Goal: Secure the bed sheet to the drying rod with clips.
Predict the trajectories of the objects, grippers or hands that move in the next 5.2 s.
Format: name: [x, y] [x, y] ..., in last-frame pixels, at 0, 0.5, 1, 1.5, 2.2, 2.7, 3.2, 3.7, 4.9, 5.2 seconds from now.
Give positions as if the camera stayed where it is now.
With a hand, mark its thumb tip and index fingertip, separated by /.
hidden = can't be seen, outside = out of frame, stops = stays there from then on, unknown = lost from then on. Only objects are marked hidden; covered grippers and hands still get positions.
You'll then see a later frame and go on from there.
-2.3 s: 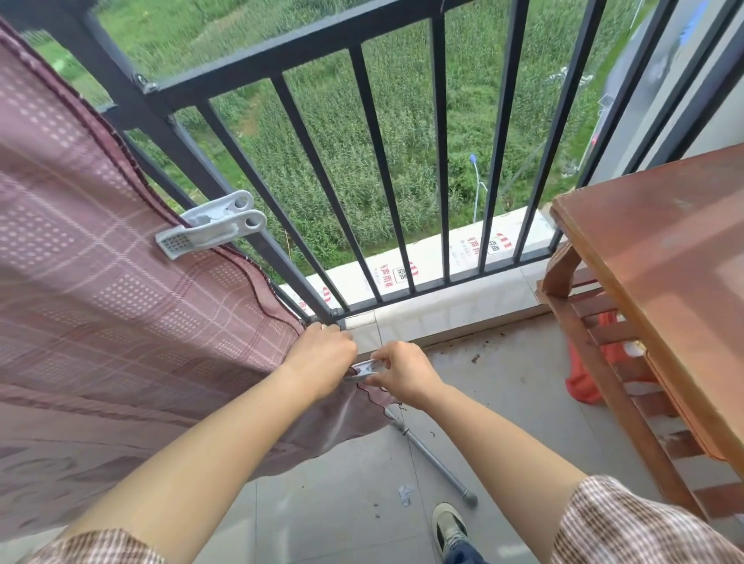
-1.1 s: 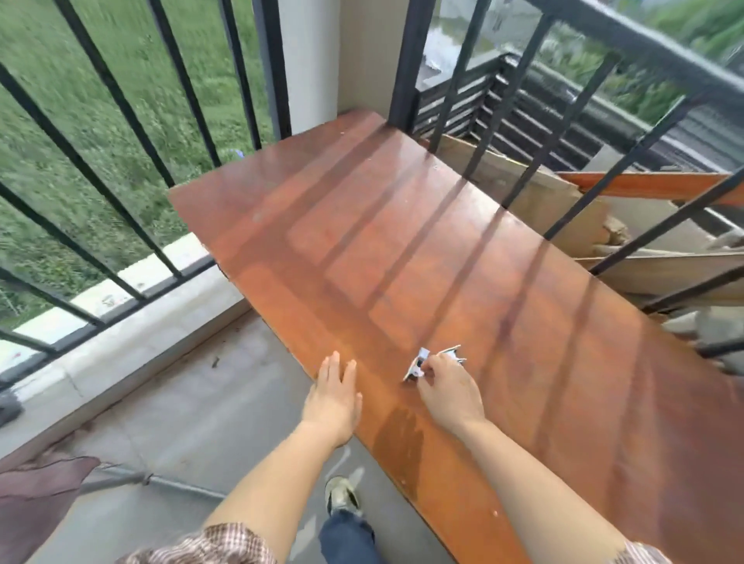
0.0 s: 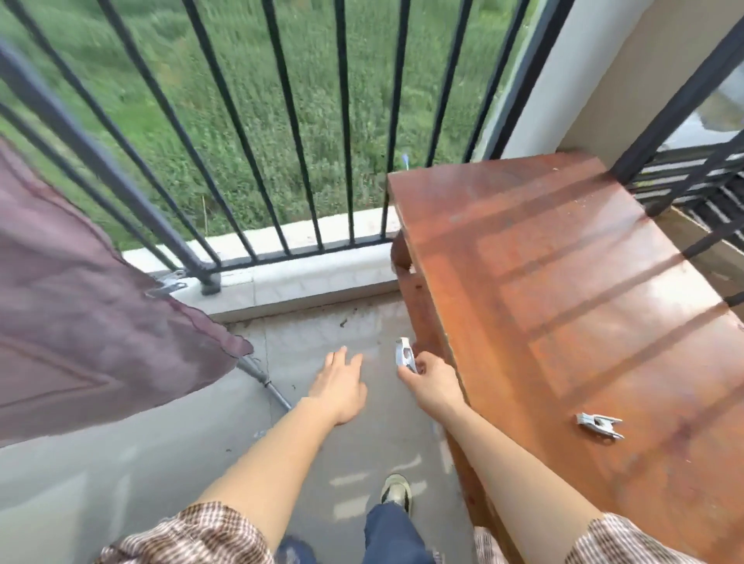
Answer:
pale gray plastic clip: [405, 355] outside outside hidden hidden hidden hidden hidden hidden hidden
left hand: [361, 378]/[357, 346] outside outside unknown
right hand: [401, 368]/[417, 380] outside/[45, 419] outside outside unknown

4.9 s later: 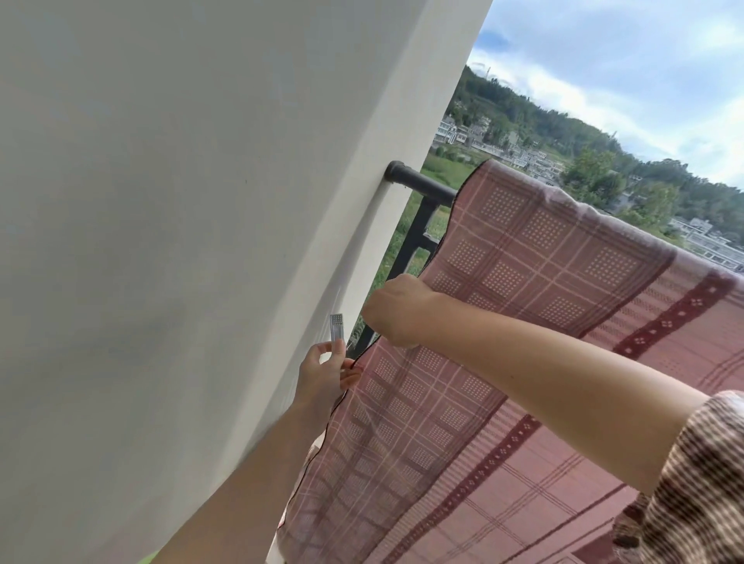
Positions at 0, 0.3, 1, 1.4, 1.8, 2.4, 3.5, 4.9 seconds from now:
pink patterned bed sheet: [511, 390] [511, 384] [545, 393] [537, 397] [506, 398] [517, 395] hidden hidden
pale gray plastic clip: [337, 330] [332, 318] [370, 306] [365, 307] [355, 324] [367, 333] [372, 343] hidden
left hand: [342, 340]/[345, 344] [342, 325]/[344, 325] [373, 313]/[372, 320] [369, 315]/[369, 320] [359, 331]/[358, 337] [362, 349]/[356, 336] [350, 356]/[341, 320] unknown
right hand: [393, 310]/[396, 324] [393, 302]/[391, 315] [487, 156]/[502, 176] [405, 206]/[408, 179] [405, 319]/[400, 290] [410, 298]/[406, 304] [397, 357]/[386, 352] unknown

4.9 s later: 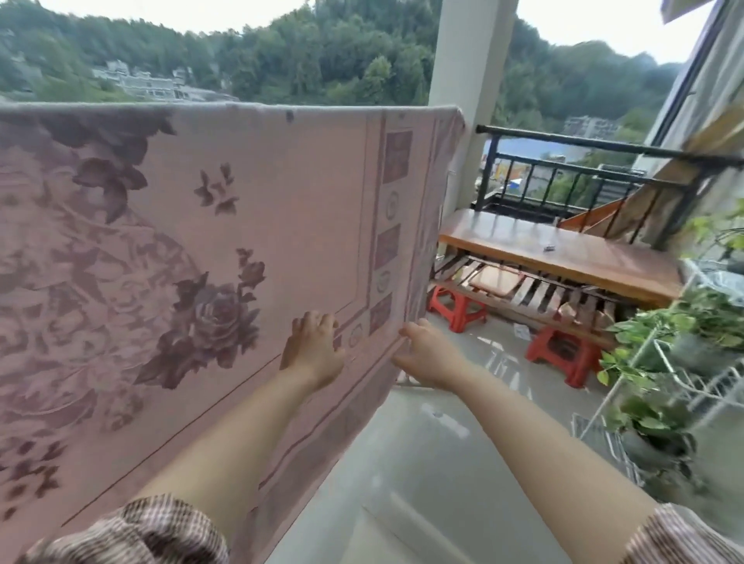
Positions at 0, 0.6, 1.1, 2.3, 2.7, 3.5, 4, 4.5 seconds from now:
pale gray plastic clip: [550, 248] [550, 248] [550, 248] [543, 252] [540, 250] [469, 259] [411, 295] [297, 375]
left hand: [339, 341]/[333, 321] [514, 261]/[507, 253] [548, 239]/[541, 233] [534, 248]/[522, 251] [530, 246]/[520, 244] [473, 266]/[459, 265] [431, 307]/[413, 309] [316, 396]/[293, 407]
right hand: [390, 355]/[398, 336] [542, 269]/[549, 262] [565, 245]/[569, 242] [550, 245]/[543, 242] [547, 242]/[542, 243] [477, 251]/[469, 251] [426, 285]/[416, 283] [307, 360]/[297, 356]

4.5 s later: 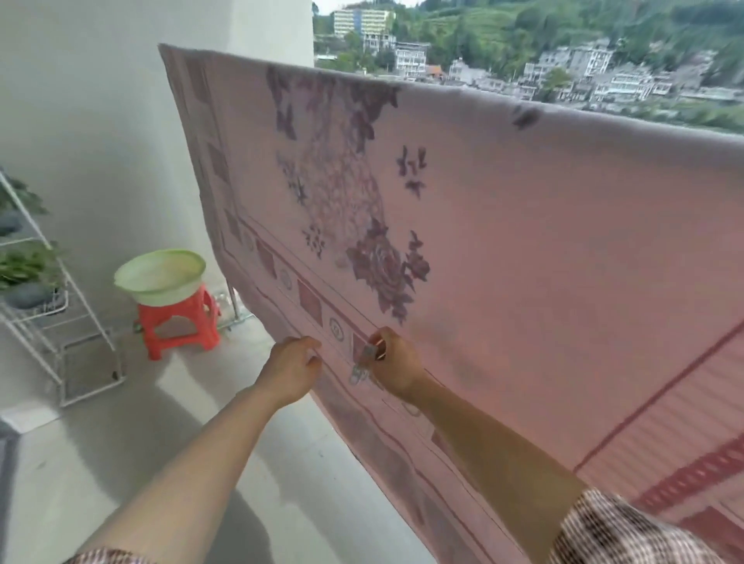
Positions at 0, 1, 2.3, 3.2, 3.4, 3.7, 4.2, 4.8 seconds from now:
pink patterned bed sheet: [465, 267] [465, 267] [214, 141] [206, 151] [205, 152] [205, 152] [209, 151] [214, 140]
pale gray plastic clip: [365, 363] [159, 189] [189, 175] [192, 177] [187, 174] [187, 174] [193, 175] [182, 166]
left hand: [315, 357]/[318, 346] [159, 192]/[164, 201] [193, 180]/[197, 184] [197, 184]/[199, 187] [191, 185]/[193, 183] [192, 185]/[194, 183] [201, 186]/[198, 185] [185, 177]/[195, 175]
right hand: [359, 355]/[365, 346] [168, 186]/[174, 189] [188, 159]/[188, 163] [200, 167]/[192, 164] [199, 167]/[191, 164] [199, 169]/[191, 164] [200, 170]/[194, 167] [184, 162]/[185, 163]

